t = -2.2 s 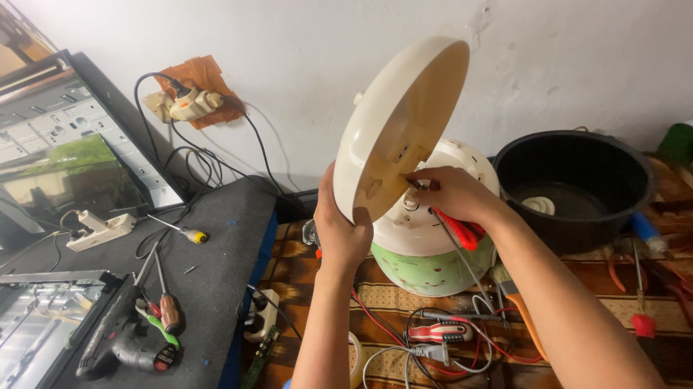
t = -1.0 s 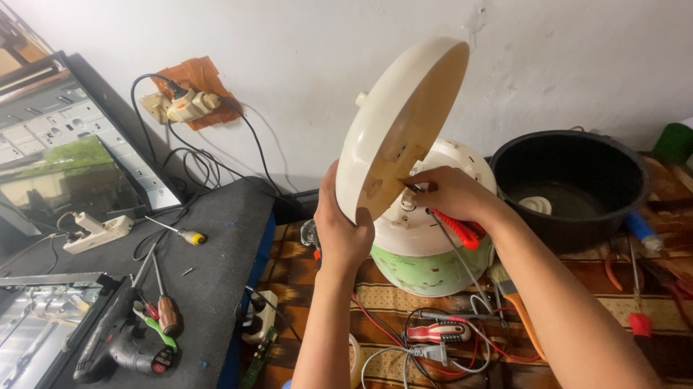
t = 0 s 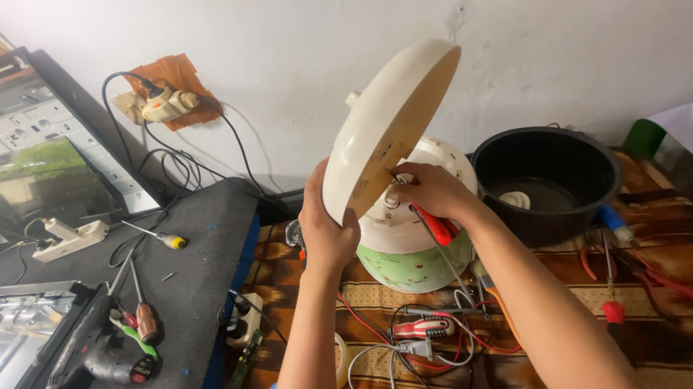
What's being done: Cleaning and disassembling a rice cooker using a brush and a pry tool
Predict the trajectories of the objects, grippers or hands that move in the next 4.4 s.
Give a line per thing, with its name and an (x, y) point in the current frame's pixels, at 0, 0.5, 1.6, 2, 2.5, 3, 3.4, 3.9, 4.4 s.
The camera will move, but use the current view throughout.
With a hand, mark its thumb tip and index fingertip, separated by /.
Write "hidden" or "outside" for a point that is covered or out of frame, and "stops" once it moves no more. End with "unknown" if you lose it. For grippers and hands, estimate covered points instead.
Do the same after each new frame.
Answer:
right hand: (386, 190)/(384, 176) (387, 192)/(383, 174) (387, 195)/(380, 178) (394, 174)/(400, 161) (390, 176)/(391, 169) (397, 174)/(396, 162) (397, 169)/(399, 153) (398, 170)/(399, 156) (398, 175)/(397, 162)

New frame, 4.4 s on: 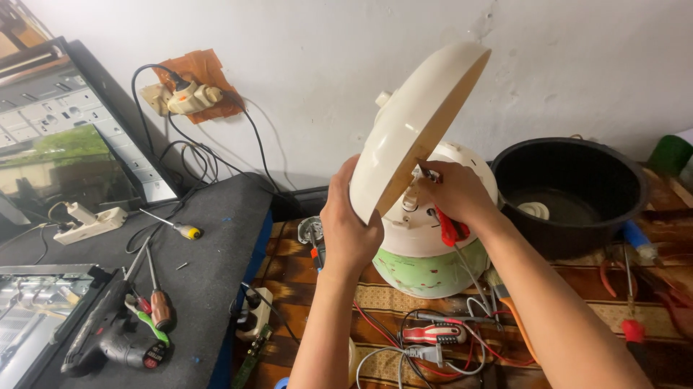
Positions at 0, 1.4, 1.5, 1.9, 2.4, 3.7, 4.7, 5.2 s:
cream rice cooker lid: (417, 131) (433, 128) (430, 129) (424, 128) (430, 127) (444, 129) (433, 125) (432, 126)
left hand: (369, 209)/(354, 154) (383, 217)/(373, 157) (381, 216)/(369, 158) (375, 213)/(363, 156) (375, 214)/(366, 156) (382, 217)/(379, 157) (382, 221)/(369, 157) (383, 221)/(371, 157)
right hand: (419, 177)/(418, 164) (419, 188)/(415, 182) (415, 182)/(411, 178) (412, 184)/(408, 176) (415, 185)/(415, 178) (421, 189)/(423, 190) (433, 187)/(432, 190) (426, 191)/(428, 189)

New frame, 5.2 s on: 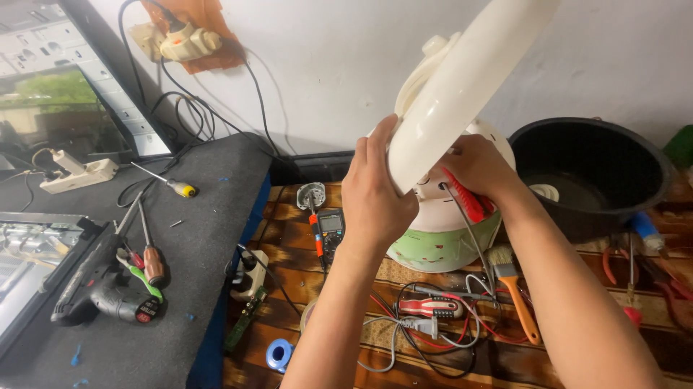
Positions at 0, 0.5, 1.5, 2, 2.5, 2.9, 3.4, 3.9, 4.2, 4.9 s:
cream rice cooker lid: (467, 85) (476, 89) (460, 83) (458, 81) (479, 88) (485, 90) (470, 88) (464, 84) (460, 85) (446, 79)
left hand: (398, 190)/(393, 116) (397, 187)/(398, 116) (393, 187)/(388, 115) (392, 185)/(386, 114) (400, 189)/(401, 117) (403, 192)/(404, 117) (399, 189)/(396, 117) (398, 189)/(392, 116) (397, 190)/(388, 116) (393, 182)/(379, 116)
right hand: (441, 162)/(442, 160) (445, 155)/(443, 156) (434, 160)/(433, 156) (429, 162)/(428, 153) (442, 162)/(439, 160) (446, 160)/(443, 159) (451, 162)/(444, 164) (445, 163)/(445, 164) (437, 164)/(434, 160) (425, 163)/(416, 151)

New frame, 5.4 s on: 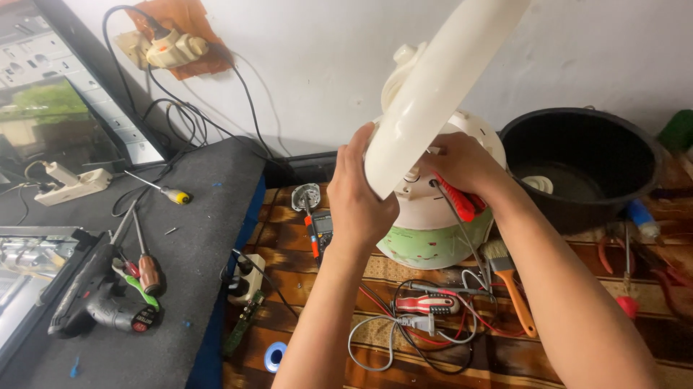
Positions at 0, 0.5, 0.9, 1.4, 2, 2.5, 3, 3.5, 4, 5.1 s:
cream rice cooker lid: (442, 86) (444, 93) (439, 101) (432, 98) (422, 94) (415, 94) (402, 91) (389, 90) (388, 100) (397, 93)
red utility knife: (448, 191) (455, 188) (457, 193) (469, 186) (466, 196) (482, 186) (498, 176) (495, 169) (483, 163) (492, 156)
left hand: (377, 186)/(367, 126) (374, 187)/(368, 128) (370, 188)/(359, 130) (366, 185)/(353, 132) (350, 183)/(332, 124) (339, 181)/(334, 138) (338, 182)/(331, 141) (340, 183)/(327, 148) stops
right hand: (416, 161)/(416, 154) (419, 156)/(417, 150) (419, 165)/(414, 154) (427, 163)/(415, 150) (419, 165)/(410, 147) (421, 165)/(408, 154) (431, 166)/(409, 161) (439, 171)/(413, 161) (433, 166)/(406, 155) (434, 167)/(409, 168)

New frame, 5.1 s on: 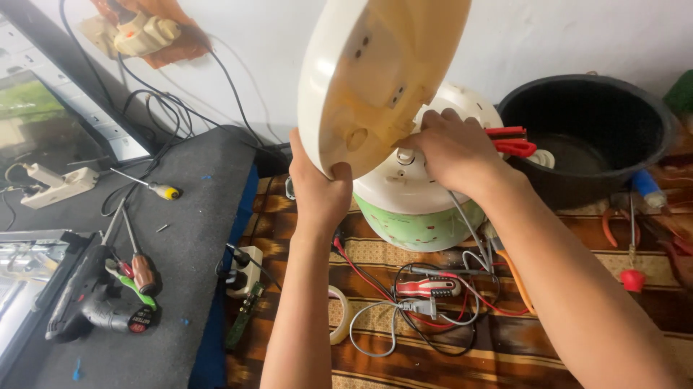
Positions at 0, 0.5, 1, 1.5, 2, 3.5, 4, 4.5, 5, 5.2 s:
cream rice cooker lid: (384, 68) (390, 64) (351, 56) (282, 27) (328, 33) (303, 36) (285, 42) (272, 44) (207, 39) (197, 43)
red utility knife: (489, 133) (521, 141) (528, 218) (535, 293) stops
orange-handled paintbrush: (509, 264) (509, 264) (509, 264) (524, 264) (563, 135) (460, 120) (388, 143) (437, 134) (420, 67) (383, 99)
left hand: (330, 171)/(315, 133) (336, 166)/(322, 128) (333, 157)/(310, 126) (296, 159)/(269, 128) (325, 156)/(294, 119) (290, 164)/(251, 122) (276, 171)/(236, 129) (266, 172)/(225, 127) (229, 174)/(180, 134) (225, 177)/(175, 134)
right hand: (429, 147)/(403, 149) (449, 133)/(434, 125) (541, 244)/(538, 233) (521, 268)/(508, 229) (563, 165)/(550, 129) (443, 122)/(443, 116) (374, 149)/(377, 144) (423, 125)/(432, 144) (410, 50)/(417, 67) (369, 94)/(381, 104)

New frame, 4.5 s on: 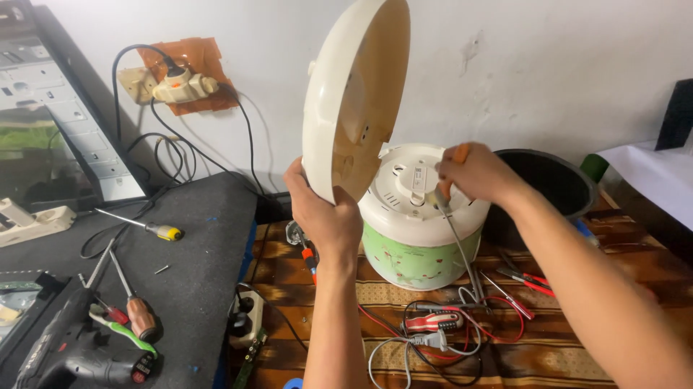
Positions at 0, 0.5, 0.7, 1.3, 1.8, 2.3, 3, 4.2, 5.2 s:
cream rice cooker lid: (357, 103) (316, 94) (310, 96) (294, 87) (310, 94) (321, 95) (322, 97) (315, 103) (316, 103)
orange-handled paintbrush: (448, 178) (426, 132) (399, 152) (385, 159) (456, 148) (475, 136) (443, 136) (426, 170) (413, 187)
left hand: (331, 196)/(309, 158) (308, 195)/(277, 160) (305, 197)/(276, 159) (294, 201)/(264, 163) (299, 201)/(272, 162) (304, 203)/(278, 160) stops
right hand: (439, 170)/(445, 186) (421, 119)/(424, 131) (391, 147)/(397, 156) (377, 159)/(382, 168) (451, 141)/(454, 149) (469, 122)/(467, 139) (436, 125)/(438, 141) (410, 152)/(424, 171) (404, 176)/(417, 187)

